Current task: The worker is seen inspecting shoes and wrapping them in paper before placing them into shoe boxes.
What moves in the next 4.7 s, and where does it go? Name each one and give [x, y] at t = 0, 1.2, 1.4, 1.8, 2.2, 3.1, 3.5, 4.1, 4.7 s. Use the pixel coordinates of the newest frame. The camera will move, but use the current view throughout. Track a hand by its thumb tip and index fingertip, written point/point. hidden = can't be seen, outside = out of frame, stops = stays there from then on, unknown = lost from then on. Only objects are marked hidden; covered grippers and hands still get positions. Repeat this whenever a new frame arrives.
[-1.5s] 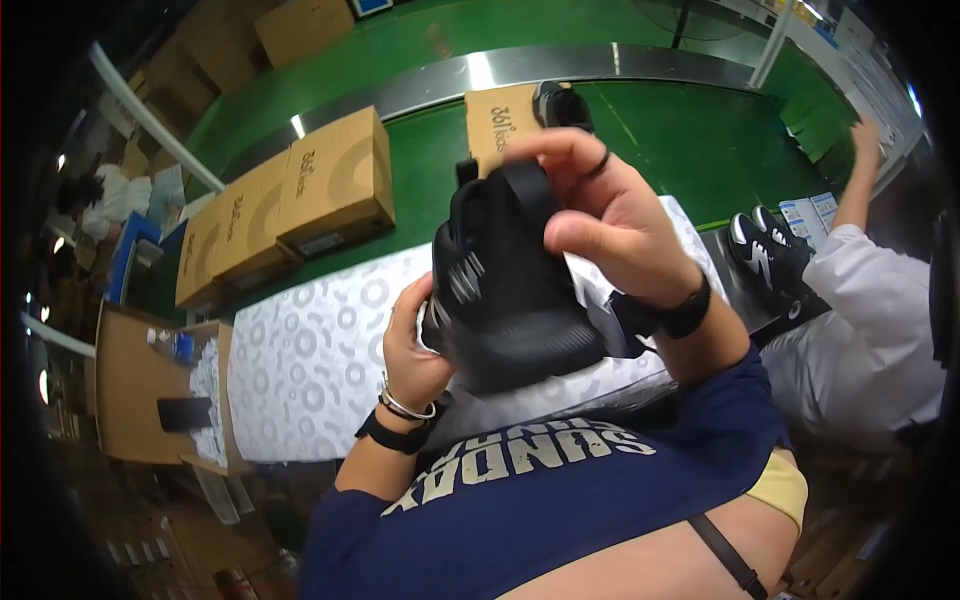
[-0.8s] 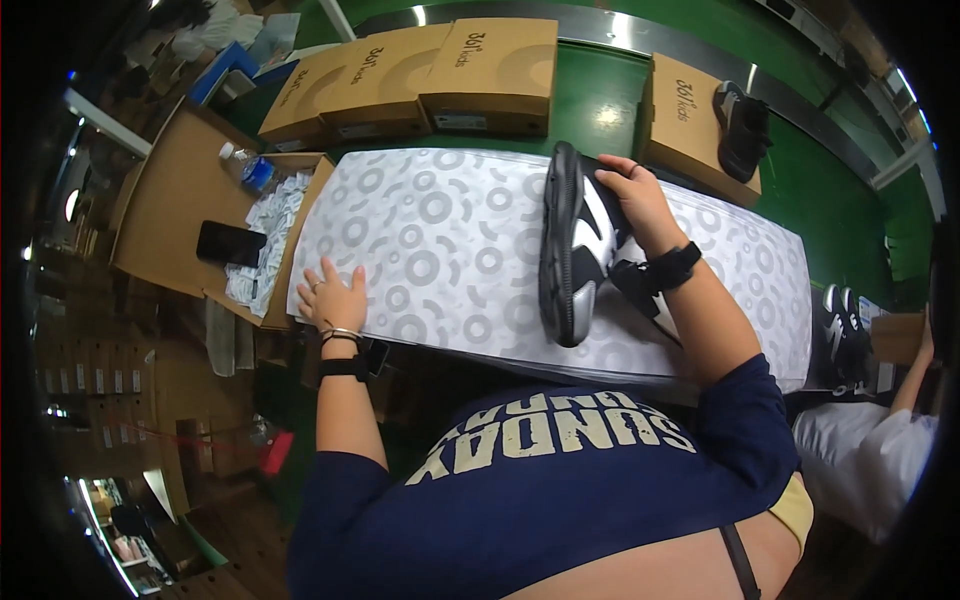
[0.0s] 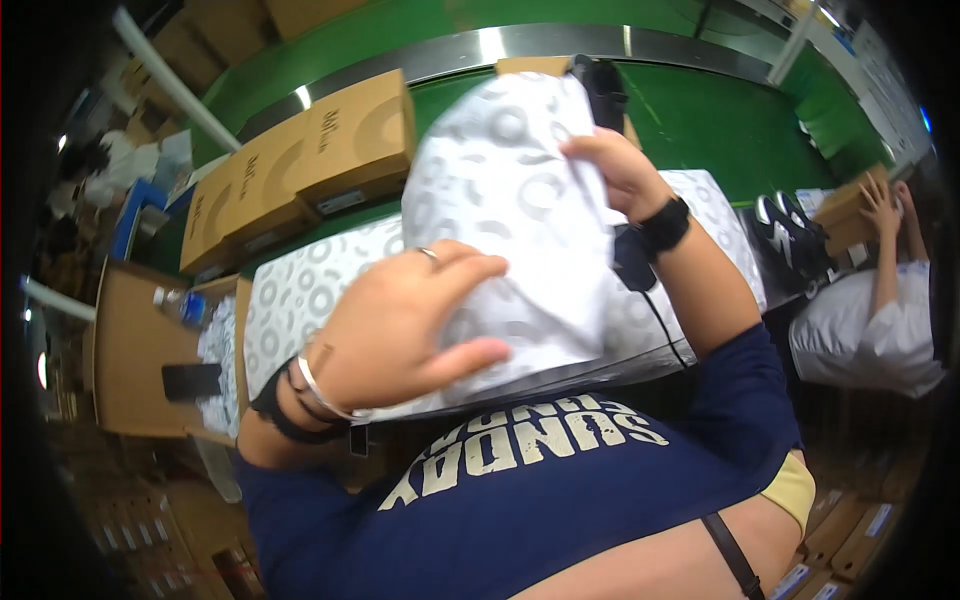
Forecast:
black and silver sneaker: [600, 90] [599, 207] [572, 259] [574, 273] stops
patterned white wrapping paper: [507, 225] [513, 234] [520, 223] [496, 257] [492, 258] [496, 258] [555, 264] [522, 275] [517, 277]
brown 361 kids shoe box: [533, 69] [533, 69] [533, 69] [533, 69] [533, 69] [533, 69] [533, 69] [537, 109] [516, 104]
left hand: [496, 348]/[495, 267] [616, 369]/[618, 343] [560, 391]/[594, 340] [465, 311]/[459, 264] [470, 310]/[462, 263] [468, 314]/[465, 268] [470, 202]/[491, 183] [418, 221]/[417, 196] [424, 102]/[456, 129]
right hand: [559, 147]/[541, 140] [627, 269]/[637, 243] [569, 358]/[559, 337] [706, 282]/[718, 266] [708, 281]/[714, 271] [734, 259]/[730, 255] [554, 378]/[546, 355] [588, 164]/[584, 133] [575, 105]/[596, 101]

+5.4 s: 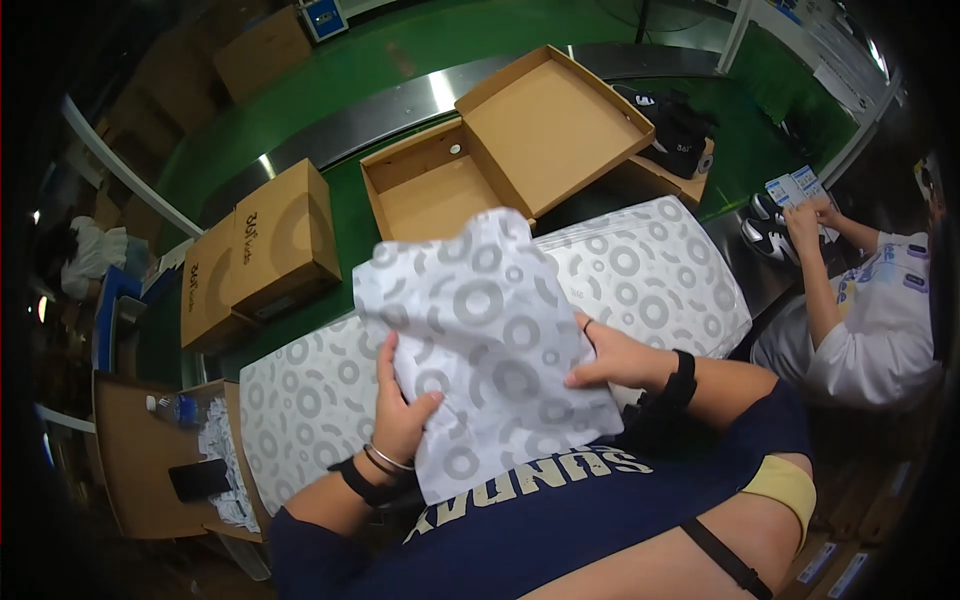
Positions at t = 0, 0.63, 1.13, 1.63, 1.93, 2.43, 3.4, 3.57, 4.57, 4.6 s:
black and silver sneaker: [670, 144] [670, 144] [670, 144] [670, 144] [670, 144] [670, 144] [479, 145] [502, 246] [452, 362] [451, 362]
patterned white wrapping paper: [483, 352] [441, 181] [442, 180] [442, 180] [442, 180] hidden hidden hidden hidden hidden
brown 361 kids shoe box: [442, 187] [442, 187] [427, 191] [457, 196] [435, 203] [452, 189] [355, 195] stops
brown 361 kids shoe box: [660, 172] [660, 172] [660, 172] [660, 172] [660, 172] [641, 163] [451, 179] stops
left hand: [436, 389]/[396, 326] [355, 265]/[344, 242] [214, 453]/[215, 459] [234, 263]/[245, 263] [350, 202]/[359, 241] [429, 243]/[407, 215] [453, 260]/[428, 215] [458, 309]/[422, 246] [301, 453]/[272, 458] [301, 453]/[272, 457]
right hand: [566, 375]/[553, 308] [479, 266]/[465, 245] [471, 243]/[464, 213] [541, 256]/[563, 244] [517, 225]/[523, 169] [696, 190]/[702, 191] [494, 129]/[494, 116] [567, 160]/[545, 132] [446, 304]/[432, 280] [448, 302]/[434, 279]

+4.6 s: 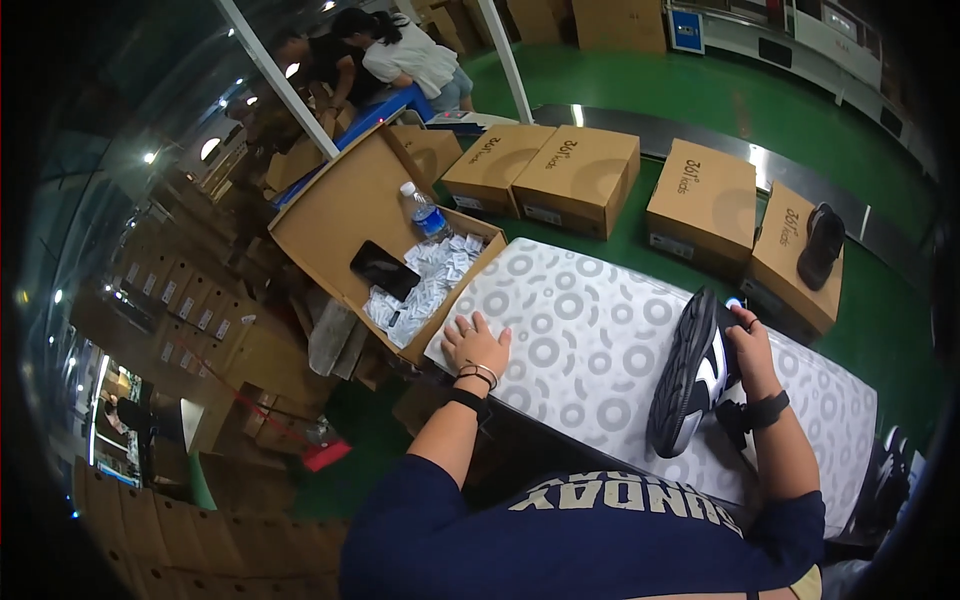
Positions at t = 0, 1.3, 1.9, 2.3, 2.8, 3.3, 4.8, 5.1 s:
black and silver sneaker: [819, 246] [819, 246] [794, 230] [816, 261] [807, 376] [768, 416] [768, 416] hidden
patterned white wrapping paper: [615, 345] [758, 328] [699, 381] [698, 391] [691, 358] [713, 374] [767, 395] [707, 373]
left hand: [504, 331]/[474, 312] [758, 350]/[782, 309] [745, 427]/[784, 386] [745, 419]/[785, 388] [739, 491]/[761, 475] [710, 382]/[741, 352] [753, 295]/[745, 284] [717, 263]/[729, 272]
right hand: [728, 329]/[726, 306] [795, 316]/[790, 295] [794, 248]/[812, 230] [853, 256]/[844, 254] [823, 391]/[827, 365] [800, 470]/[808, 456] [726, 454]/[737, 441] [815, 437]/[826, 431]

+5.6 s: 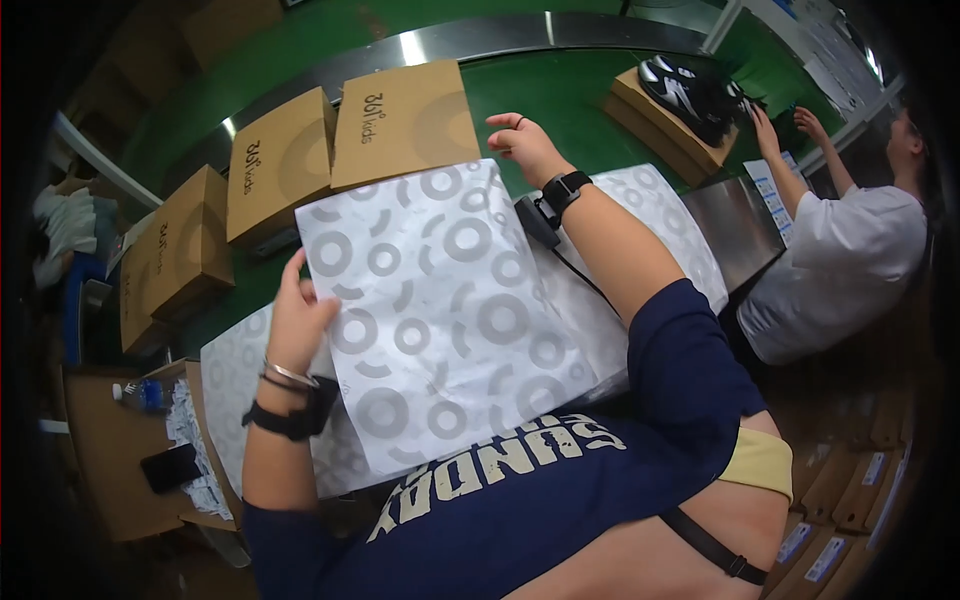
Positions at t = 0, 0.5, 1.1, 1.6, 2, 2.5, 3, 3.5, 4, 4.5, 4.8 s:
black and silver sneaker: hidden hidden [538, 376] [537, 366] [538, 357] [493, 309] [446, 260] [404, 214] hidden hidden hidden
patterned white wrapping paper: [442, 307] [440, 298] [476, 257] [467, 275] [466, 262] [445, 295] [474, 303] [397, 131] [396, 154] stops
brown 361 kids shoe box: [403, 126] [416, 111] [399, 165] stops
left hand: [330, 292]/[309, 250] [328, 147]/[356, 155] [405, 333]/[371, 265] [400, 328]/[388, 283] [372, 312]/[358, 286] [408, 434]/[410, 401] [440, 366]/[384, 315] [327, 148]/[333, 129] [291, 216]/[280, 197] [211, 441]/[210, 445] [221, 469]/[220, 469]
right hand: [487, 143]/[481, 131] [467, 158]/[496, 110] [562, 241]/[561, 201] [539, 289]/[536, 214] [545, 290]/[534, 217] [548, 292]/[533, 202] [551, 310]/[540, 246] [444, 140]/[434, 129] [498, 248]/[478, 207] [531, 263]/[516, 211] [527, 262]/[509, 210]

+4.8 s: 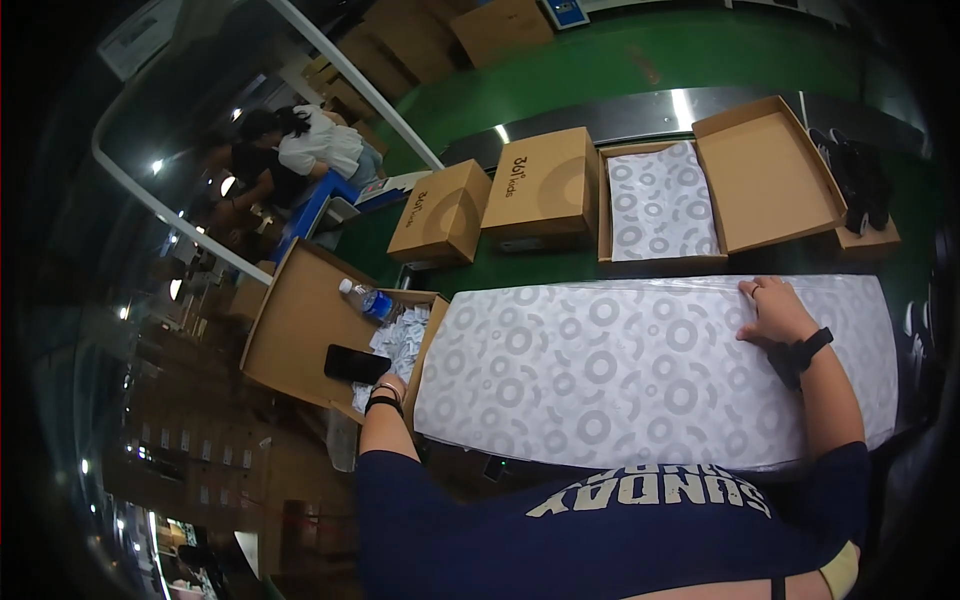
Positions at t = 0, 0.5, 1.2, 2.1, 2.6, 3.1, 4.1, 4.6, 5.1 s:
black and silver sneaker: [849, 183] [849, 183] [849, 183] [849, 183] [751, 174] [746, 179] [634, 364] [636, 365] [618, 413]
patterned white wrapping paper: [638, 372] [638, 372] [638, 372] [638, 372] [638, 372] [638, 372] [638, 372] [638, 372] [582, 287]
brown 361 kids shoe box: [662, 213] [662, 213] [655, 207] [641, 190] [635, 186] [628, 183] [602, 200] stops
brown 361 kids shoe box: [866, 240] [866, 240] [866, 240] [778, 210] [733, 215] stops
left hand: [393, 388]/[392, 387] [391, 352]/[386, 350] [576, 188]/[617, 218] [613, 243]/[606, 202] [601, 222]/[598, 199] [614, 242]/[599, 210] [461, 393]/[430, 382] [466, 394]/[437, 382] [623, 384]/[630, 322]
right hand: [744, 337]/[745, 286] [755, 340]/[755, 288] [708, 283]/[702, 228] [794, 225]/[803, 244] [782, 196]/[785, 166] [764, 189]/[769, 172] [646, 289]/[650, 277] [650, 290]/[652, 280] [595, 272]/[596, 249]

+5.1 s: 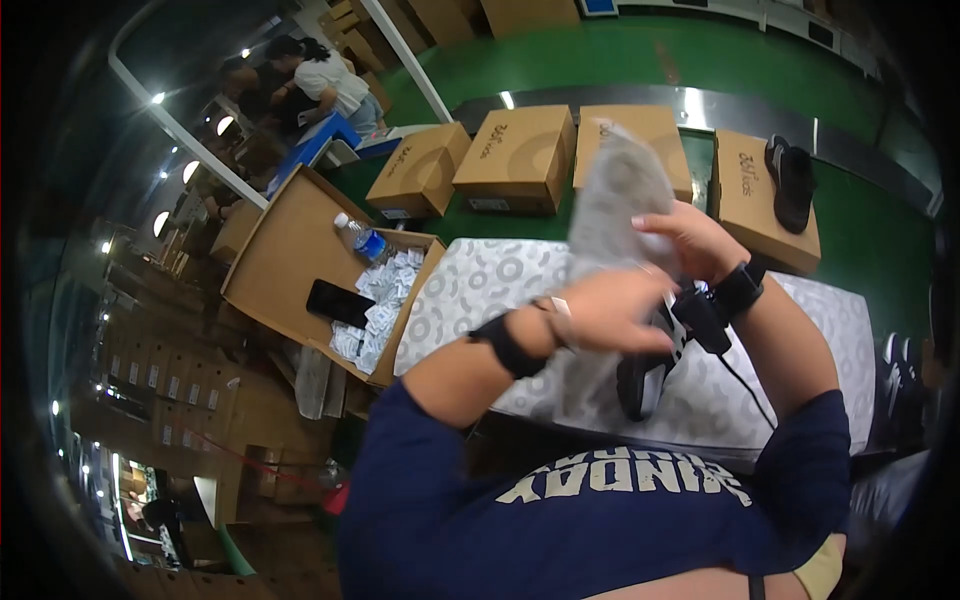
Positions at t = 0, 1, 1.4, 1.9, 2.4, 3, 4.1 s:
black and silver sneaker: [790, 183] [768, 177] [797, 287] [733, 338] [738, 351] stops
patterned white wrapping paper: [615, 240] [647, 351] [646, 361] [628, 318] [629, 327] [639, 317] [648, 323]
left hand: [657, 337]/[666, 278] [735, 383]/[754, 318] [755, 359]/[753, 330] [660, 345]/[671, 312] [649, 352]/[661, 312] [650, 347]/[661, 311] [643, 354]/[654, 316]
right hand: [641, 222]/[635, 205] [765, 174]/[769, 167] [832, 276]/[823, 270] [735, 414]/[741, 396] [827, 400]/[835, 393] [832, 397]/[851, 371] [827, 398]/[839, 382]

